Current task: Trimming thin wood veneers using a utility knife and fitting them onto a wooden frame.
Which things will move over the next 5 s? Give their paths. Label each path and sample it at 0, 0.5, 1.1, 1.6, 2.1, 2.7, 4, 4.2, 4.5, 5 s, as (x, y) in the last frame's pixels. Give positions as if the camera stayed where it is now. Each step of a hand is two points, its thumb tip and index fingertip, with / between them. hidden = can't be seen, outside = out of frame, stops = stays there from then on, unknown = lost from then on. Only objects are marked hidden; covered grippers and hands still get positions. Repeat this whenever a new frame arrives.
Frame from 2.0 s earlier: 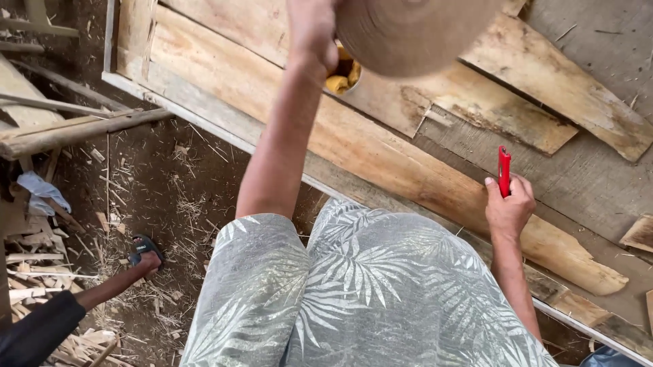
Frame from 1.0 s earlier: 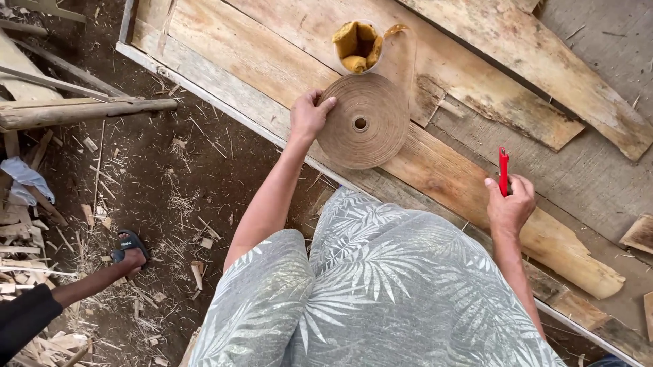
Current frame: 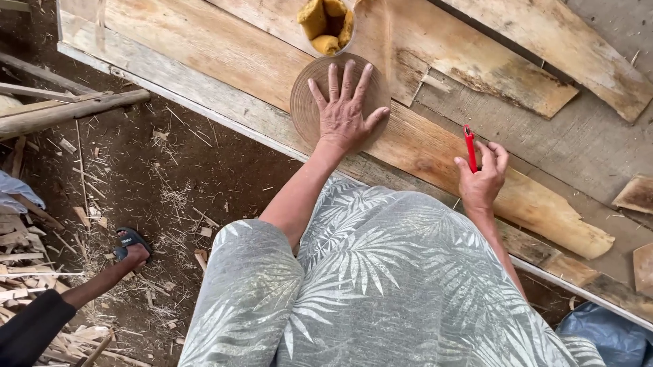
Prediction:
roll of brown paper tape: (339, 104) (331, 109) (326, 101) (326, 101) (326, 101) (326, 101) (320, 89) (320, 92) (325, 98) (329, 116)
red utility knife: (470, 151) (473, 145) (473, 139) (414, 133) (381, 128) (375, 135) (412, 134) (451, 130) (537, 167) (533, 218)
left hand: (388, 109)/(366, 65) (373, 105)/(351, 63) (233, 13)/outside (242, 22)/(207, 4) (310, 75)/(261, 34) (303, 72)/(258, 33) (341, 92)/(303, 59) (340, 92)/(301, 58) (338, 93)/(302, 58) (355, 111)/(378, 91)
right hand: (456, 157)/(476, 141) (462, 157)/(477, 146) (457, 152)/(469, 153) (405, 147)/(408, 131) (381, 146)/(381, 122) (377, 155)/(369, 118) (412, 147)/(418, 148) (444, 143)/(446, 141) (535, 161)/(536, 158) (543, 223)/(549, 234)

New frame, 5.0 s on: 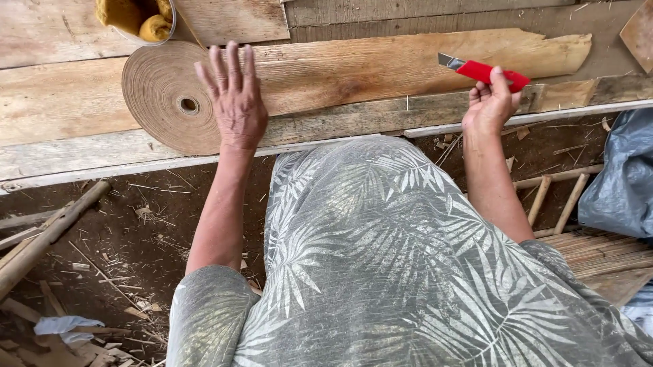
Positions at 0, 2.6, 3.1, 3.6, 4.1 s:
red utility knife: (485, 72) (448, 111) (448, 110) (453, 110) (463, 89)
right hand: (496, 71)/(511, 78) (450, 118)/(453, 109) (447, 116)/(452, 108) (451, 112)/(456, 107) (454, 101)/(463, 97)

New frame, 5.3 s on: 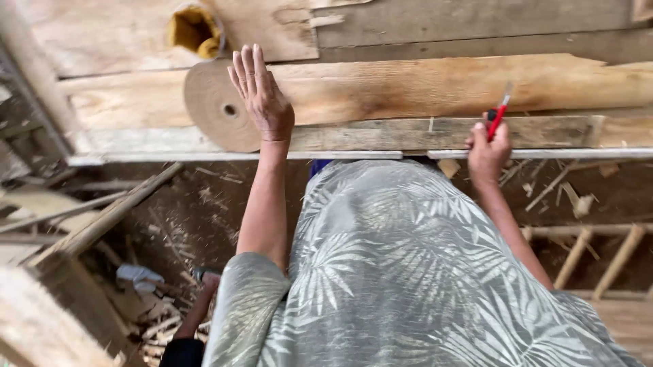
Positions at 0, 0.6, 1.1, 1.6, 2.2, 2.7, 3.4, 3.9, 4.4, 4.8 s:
red utility knife: (498, 118) (437, 119) (361, 125) (336, 106) (339, 93) (316, 91) (309, 89) stops
left hand: (267, 75)/(257, 51) (286, 59)/(278, 26) (291, 75)/(293, 41) (289, 51)/(279, 16) (292, 59)/(288, 23) (296, 57)/(296, 30) (294, 63)/(303, 50) (294, 58)/(300, 34) (295, 55)/(287, 14) (300, 46)/(292, 22)
right hand: (481, 126)/(484, 118) (418, 130)/(425, 119) (350, 131)/(354, 127) (330, 115)/(333, 98) (334, 106)/(341, 86) (317, 109)/(323, 82) (313, 108)/(315, 80) (311, 106)/(314, 77) (315, 110)/(320, 77) (317, 111)/(319, 78)

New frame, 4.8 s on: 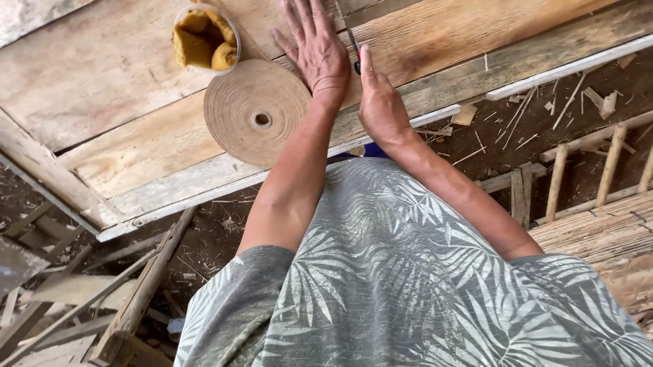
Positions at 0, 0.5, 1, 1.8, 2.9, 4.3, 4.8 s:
red utility knife: (358, 61) (362, 81) (373, 113) (361, 63) (367, 102) (578, 28) (623, 129)
orange-tan veneer strip with a knot: (500, 18) (500, 18) (500, 18) (500, 18) (500, 18) (525, 4) (539, 44)
left hand: (328, 20)/outside (325, 41)/(325, 12) (325, 44)/(337, 44) (325, 27)/(319, 1) (325, 50)/(335, 48) (330, 22)/outside (333, 21)/outside
right hand: (368, 88)/(367, 47) (372, 108)/(372, 69) (381, 136)/(381, 103) (366, 83)/(371, 49) (377, 126)/(375, 92) (553, 22)/(570, 18) (624, 91)/(639, 89)

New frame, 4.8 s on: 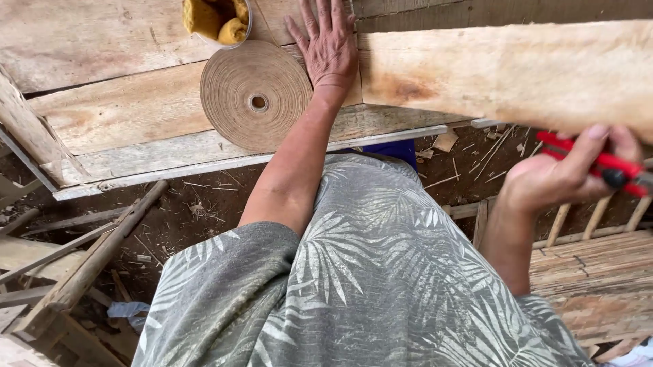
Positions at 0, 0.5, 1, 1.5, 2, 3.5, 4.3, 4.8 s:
red utility knife: (597, 165) (631, 103) (650, 68) (643, 54) outside outside outside outside
orange-tan veneer strip with a knot: (541, 73) (590, 13) outside outside outside outside outside outside
left hand: (351, 20)/outside (348, 16)/outside (348, 49)/(323, 22) (461, 41)/(446, 13) (423, 13)/outside outside outside outside

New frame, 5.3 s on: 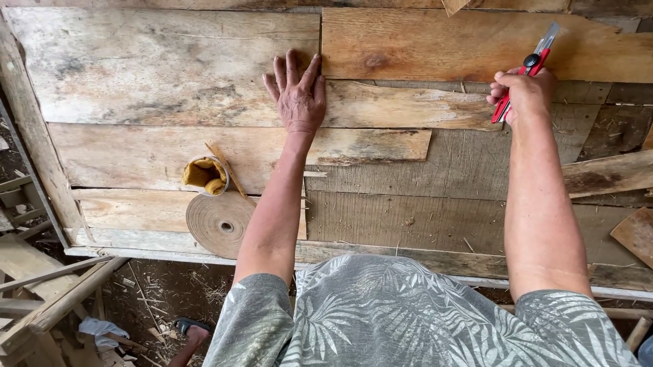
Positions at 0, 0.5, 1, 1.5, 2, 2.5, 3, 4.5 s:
red utility knife: (524, 73) (517, 99) (511, 107) (509, 138) (375, 208) (305, 202) (309, 210) (294, 209)
orange-tan veneer strip with a knot: (490, 46) (468, 78) hidden hidden hidden hidden hidden hidden
left hand: (322, 77)/(318, 55) (318, 80)/(316, 62) (289, 153)/(285, 137) (298, 180)/(297, 167) (302, 176)/(299, 161) (289, 180)/(291, 164) (292, 179)/(294, 160) (287, 173)/(293, 165)
right hand: (494, 74)/(501, 77) (497, 84)/(512, 81) (516, 85)/(508, 82) (503, 123)/(513, 115) (362, 217)/(366, 208) (303, 215)/(310, 189) (306, 220)/(317, 200) (299, 229)/(301, 204)

